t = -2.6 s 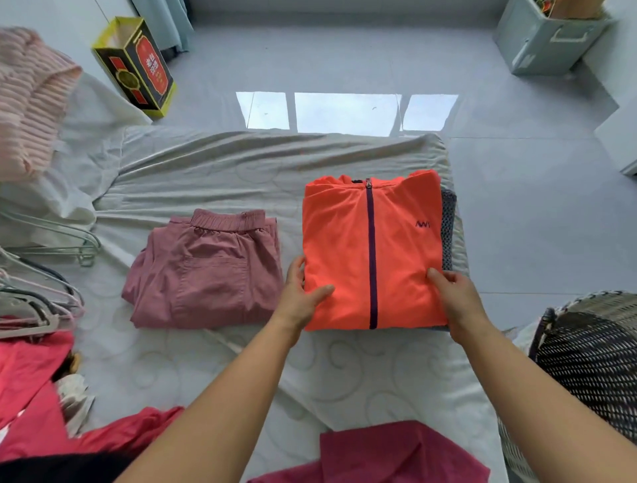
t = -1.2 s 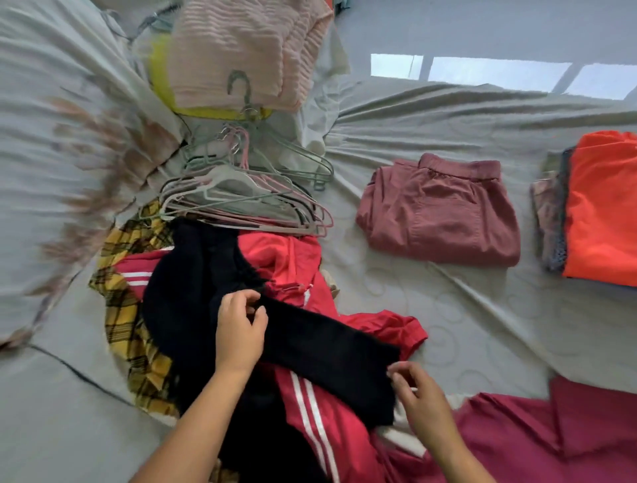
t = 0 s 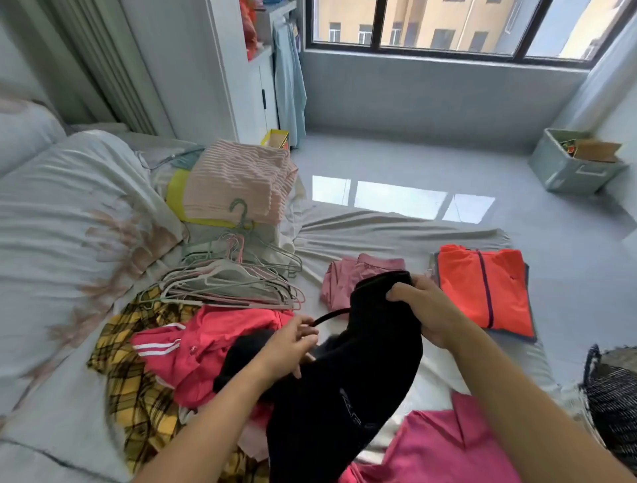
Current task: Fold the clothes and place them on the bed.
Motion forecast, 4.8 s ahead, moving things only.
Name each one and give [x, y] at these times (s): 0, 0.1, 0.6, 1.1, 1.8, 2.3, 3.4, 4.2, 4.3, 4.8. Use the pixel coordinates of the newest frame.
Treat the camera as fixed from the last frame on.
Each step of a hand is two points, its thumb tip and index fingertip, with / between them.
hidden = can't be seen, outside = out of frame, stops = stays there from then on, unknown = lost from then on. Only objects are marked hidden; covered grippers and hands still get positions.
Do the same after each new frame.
black sweatpants: [338, 383] [372, 386] [569, 331] [500, 305] [536, 308] [565, 227] outside [530, 98] [539, 66] outside
left hand: [311, 339]/[313, 322] [345, 344]/[340, 306] [463, 308]/[487, 283] [385, 231]/[385, 223] outside [423, 193]/[422, 225] [459, 148]/[460, 161] [386, 86]/[385, 89] [388, 62]/[387, 66] [392, 298]/[404, 301]
right hand: [381, 299]/[373, 298] [399, 286]/[396, 285] outside outside outside outside outside outside unknown

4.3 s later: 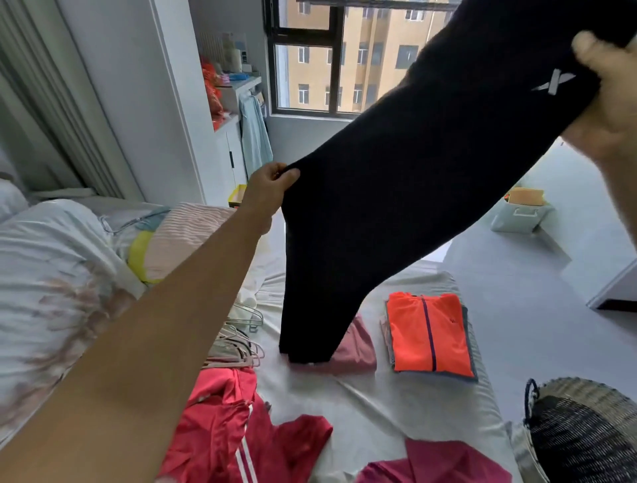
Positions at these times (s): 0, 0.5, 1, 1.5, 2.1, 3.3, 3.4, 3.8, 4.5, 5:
black sweatpants: [408, 174] [486, 339] outside [350, 471] [345, 470] [369, 455] outside outside outside [339, 331]
left hand: [297, 173]/[297, 176] [303, 365]/[309, 368] outside outside [319, 446]/[314, 458] outside outside outside outside/[331, 479] [318, 326]/[302, 315]

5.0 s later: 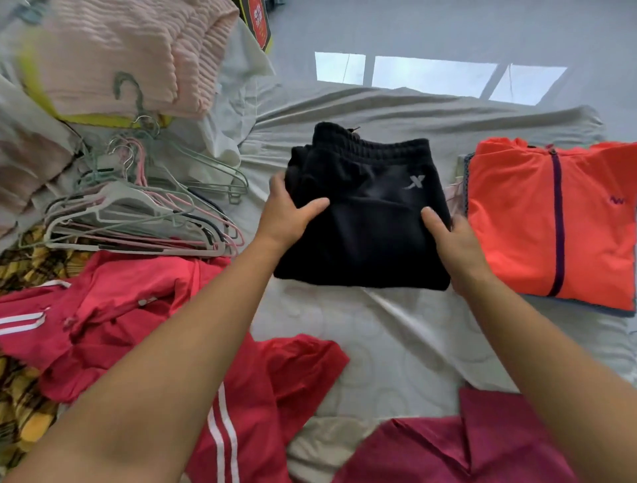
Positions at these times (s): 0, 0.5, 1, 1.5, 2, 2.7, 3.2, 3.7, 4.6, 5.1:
black sweatpants: [366, 212] [350, 218] stops
red hooded jacket with white stripes: [149, 334] [149, 334] [179, 357] [344, 421] [388, 368] [394, 389] [384, 425] outside outside [393, 472]
left hand: [323, 204]/[294, 181] [300, 275]/[291, 251] [213, 333]/[200, 312] [494, 412]/[455, 374] [354, 405]/[333, 374] [400, 418]/[392, 394] outside outside outside [354, 408]/[323, 378]
right hand: [420, 215]/[424, 219] [391, 266]/[391, 237] [231, 414]/[238, 389] [524, 418]/[479, 383] [460, 427]/[450, 424] [408, 409]/[402, 402] [391, 462]/[417, 450] outside [419, 439]/[410, 458] [498, 457]/[509, 434]

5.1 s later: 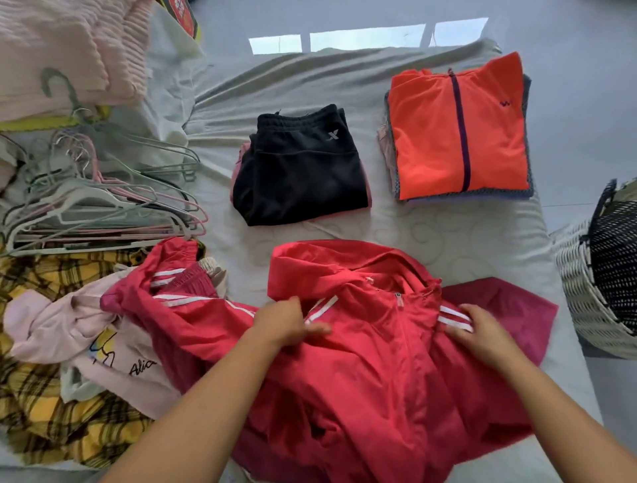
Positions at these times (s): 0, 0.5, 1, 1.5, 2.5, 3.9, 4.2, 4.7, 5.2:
red hooded jacket with white stripes: [373, 368] [380, 363] hidden hidden [444, 452] [377, 339] [379, 342] [377, 343] [370, 338]
left hand: [327, 319]/[299, 306] [251, 292]/[248, 287] unknown
right hand: [449, 328]/[457, 312] [515, 298]/[503, 314] unknown

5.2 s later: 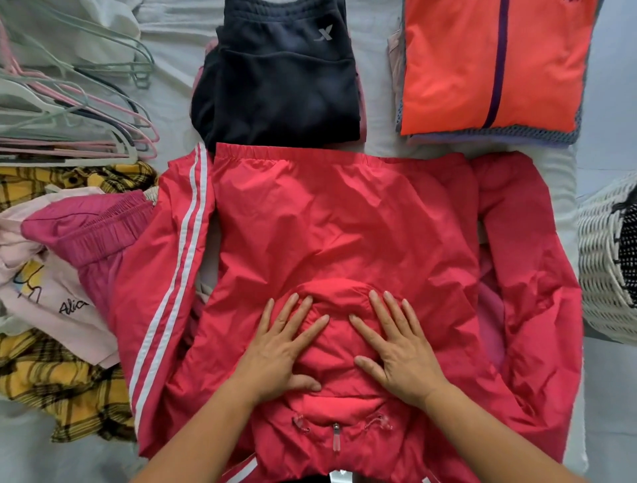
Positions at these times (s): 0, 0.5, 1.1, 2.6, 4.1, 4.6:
red hooded jacket with white stripes: [343, 299] [345, 303] [347, 299] [300, 271] [381, 320] hidden
left hand: [318, 387]/[325, 311] [311, 415]/[327, 367] [231, 280]/[221, 265] [144, 160]/[139, 164] [238, 246]/[221, 243] unknown
right hand: [355, 350]/[353, 312] [362, 323]/[356, 295] [412, 267]/[423, 241] [289, 243]/[289, 235] [557, 235]/[549, 219] unknown

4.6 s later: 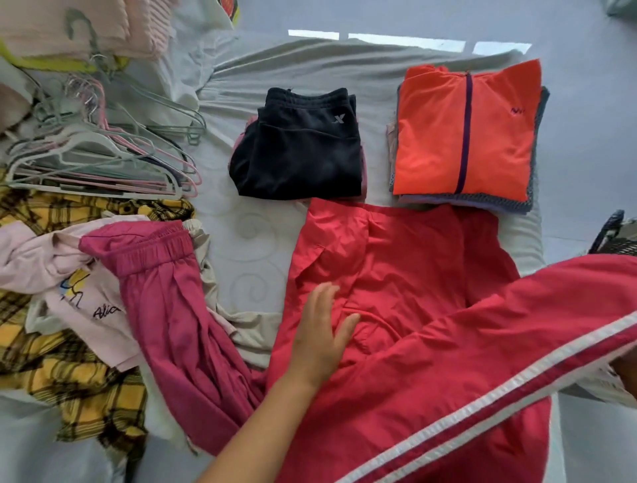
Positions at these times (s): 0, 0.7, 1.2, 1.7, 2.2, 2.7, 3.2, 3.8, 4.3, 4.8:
red hooded jacket with white stripes: hidden hidden [405, 354] [399, 332] [401, 349] [393, 361] [392, 364] [396, 356] [393, 362] [353, 361]

